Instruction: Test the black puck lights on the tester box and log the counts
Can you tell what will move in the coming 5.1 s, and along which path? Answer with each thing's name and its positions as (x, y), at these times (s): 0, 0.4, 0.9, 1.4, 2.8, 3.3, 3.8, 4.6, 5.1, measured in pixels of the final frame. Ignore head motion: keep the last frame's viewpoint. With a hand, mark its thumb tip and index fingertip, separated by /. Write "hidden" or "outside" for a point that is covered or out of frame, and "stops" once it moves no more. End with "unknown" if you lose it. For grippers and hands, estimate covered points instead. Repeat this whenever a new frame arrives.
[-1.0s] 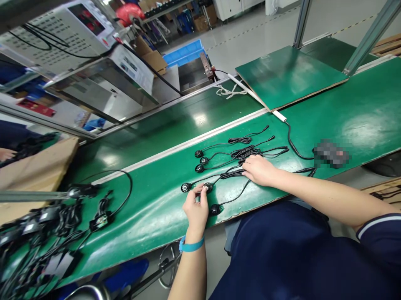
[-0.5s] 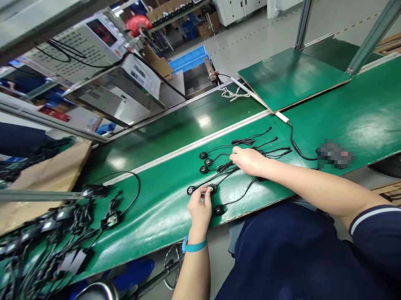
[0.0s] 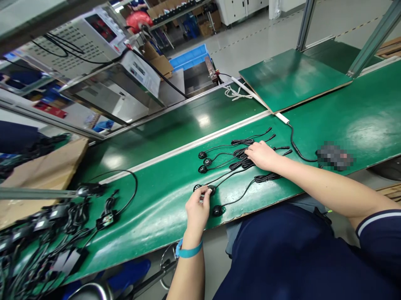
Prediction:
black puck light with cable: (211, 190) (211, 189) (218, 186) (218, 186) (236, 182) (242, 183) (247, 184) (226, 189) (217, 190)
left hand: (209, 191)/(209, 190) (212, 190)/(209, 189) (297, 182)/(293, 174) (308, 178)/(298, 179) (316, 170)/(313, 171) unknown
right hand: (250, 157)/(249, 156) (319, 165)/(314, 159) (317, 172)/(311, 170) (319, 171)/(313, 174) (320, 169)/(311, 168) (322, 167)/(315, 178) (323, 171)/(316, 172) (345, 181)/(354, 171) (334, 178)/(342, 165)

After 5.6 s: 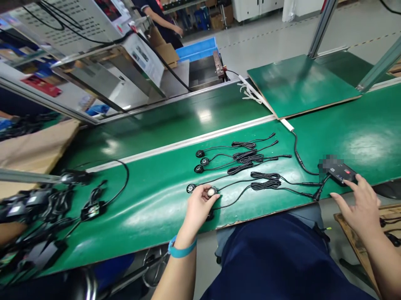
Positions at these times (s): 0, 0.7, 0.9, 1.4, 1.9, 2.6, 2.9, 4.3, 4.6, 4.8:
black puck light with cable: (212, 192) (208, 188) (209, 186) (209, 186) (209, 186) (224, 185) stops
black puck light with cable: (191, 188) (191, 188) (191, 188) (191, 188) (192, 188) (211, 186) (211, 186) (231, 183) (235, 185) (226, 184)
small shiny metal piece: (211, 192) (206, 189) (200, 192) (186, 190) (196, 188) (274, 181) (274, 181) (274, 181) (274, 181) (252, 181)
black tester connector lead: (316, 184) (316, 184) (316, 184) (316, 184) (313, 186) (310, 187) (314, 183) (308, 179) (314, 181) (310, 181)
left hand: (216, 195)/(210, 189) (206, 189)/(205, 193) (197, 191)/(197, 194) (186, 189)/(186, 189) (196, 185)/(190, 184) (307, 188)/(299, 191) (295, 177)/(291, 174) (314, 179)/(308, 181) (310, 184)/(307, 175) (248, 174)/(243, 166)
right hand: (332, 193)/(340, 180) (334, 191)/(343, 177) (334, 190)/(342, 180) (335, 191)/(340, 182) (319, 188)/(314, 184) (320, 185)/(312, 186) (323, 181)/(317, 181) (319, 180)/(311, 179) (326, 185)/(319, 178) (350, 190)/(348, 183)

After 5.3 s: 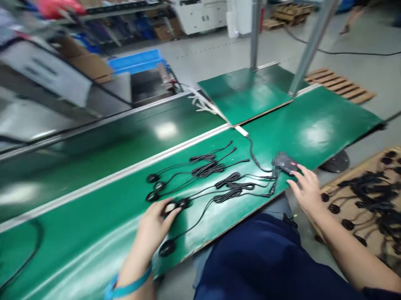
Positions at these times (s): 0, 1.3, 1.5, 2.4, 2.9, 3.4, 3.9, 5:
black puck light with cable: (169, 208) (169, 208) (170, 206) (170, 206) (177, 203) stops
black puck light with cable: (152, 197) (152, 197) (152, 197) (156, 195) (164, 194) (164, 194) (164, 193) (194, 176)
small shiny metal piece: (170, 208) (161, 210) (152, 208) (158, 193) stops
left hand: (179, 209)/(173, 201) (164, 207)/(164, 212) (150, 206)/(151, 208) (168, 188)/(164, 185) (272, 184)/(263, 185) (252, 160)/(247, 157) (244, 167)/(242, 169) (269, 177)/(268, 180)
right hand: (290, 182)/(291, 174) (290, 179)/(291, 173) (291, 178)/(291, 173) (281, 186)/(277, 180) (274, 180)/(269, 181) (276, 174)/(272, 174) (276, 175)/(271, 173) (276, 178)/(269, 176)

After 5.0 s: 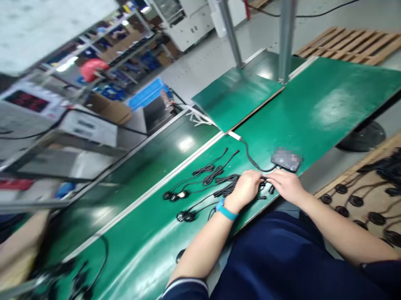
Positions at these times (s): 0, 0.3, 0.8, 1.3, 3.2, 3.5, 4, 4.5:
small shiny metal piece: (181, 195) (181, 195) (181, 195) (184, 194) (175, 204) (170, 202) (165, 199) (166, 199)
left hand: (262, 180)/(263, 182) (264, 180)/(262, 184) (251, 183)/(248, 177) (191, 192)/(183, 190) (178, 201)/(177, 206) (170, 202)/(172, 204) (165, 199)/(167, 199) (168, 198)/(168, 199)
right hand: (269, 180)/(263, 178) (268, 178)/(263, 179) (273, 181)/(268, 176) (291, 180)/(291, 170) (285, 181)/(285, 168) (286, 180)/(287, 169) (287, 180)/(288, 169) (273, 184)/(269, 175)

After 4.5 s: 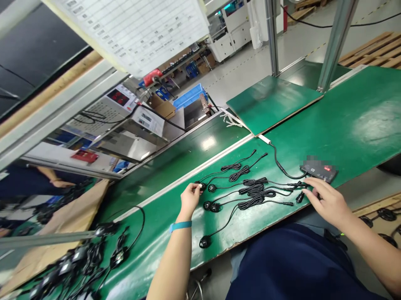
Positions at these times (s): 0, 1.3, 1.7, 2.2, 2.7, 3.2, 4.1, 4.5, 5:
black puck light with cable: (202, 187) (206, 187) (210, 185) (210, 185) (210, 185) (208, 186) (223, 177) (216, 177) (217, 177)
small shiny metal piece: (200, 186) (204, 187) (206, 186) (206, 186) (206, 186) (206, 186) (206, 186) (206, 186) (216, 178)
left hand: (201, 185)/(201, 187) (204, 186)/(202, 187) (254, 181)/(253, 176) (290, 189)/(284, 194) (289, 187)/(284, 194) (272, 163)/(268, 159) (296, 182)/(295, 184) (296, 183)/(294, 185) (220, 177)/(212, 173)
right hand: (308, 192)/(305, 182) (300, 186)/(296, 184) (300, 186)/(295, 184) (301, 185)/(296, 186) (306, 181)/(302, 183) (303, 181)/(299, 179) (303, 182)/(296, 181) (301, 182)/(296, 180) (327, 191)/(326, 185)

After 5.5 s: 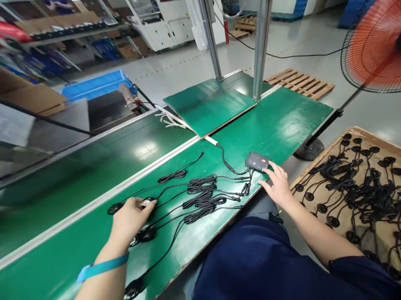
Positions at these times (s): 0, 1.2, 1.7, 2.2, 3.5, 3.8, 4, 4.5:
black puck light with cable: (115, 209) (115, 209) (115, 209) hidden (115, 206) (125, 203) stops
small shiny metal piece: (145, 203) (141, 208) (136, 209) (105, 210) (110, 207) (121, 204) stops
left hand: (156, 200)/(144, 204) (152, 205)/(145, 209) (143, 205)/(145, 209) (113, 208)/(118, 210) (112, 205)/(108, 211) (183, 182)/(180, 177) (236, 182)/(235, 175) (239, 183)/(234, 191)

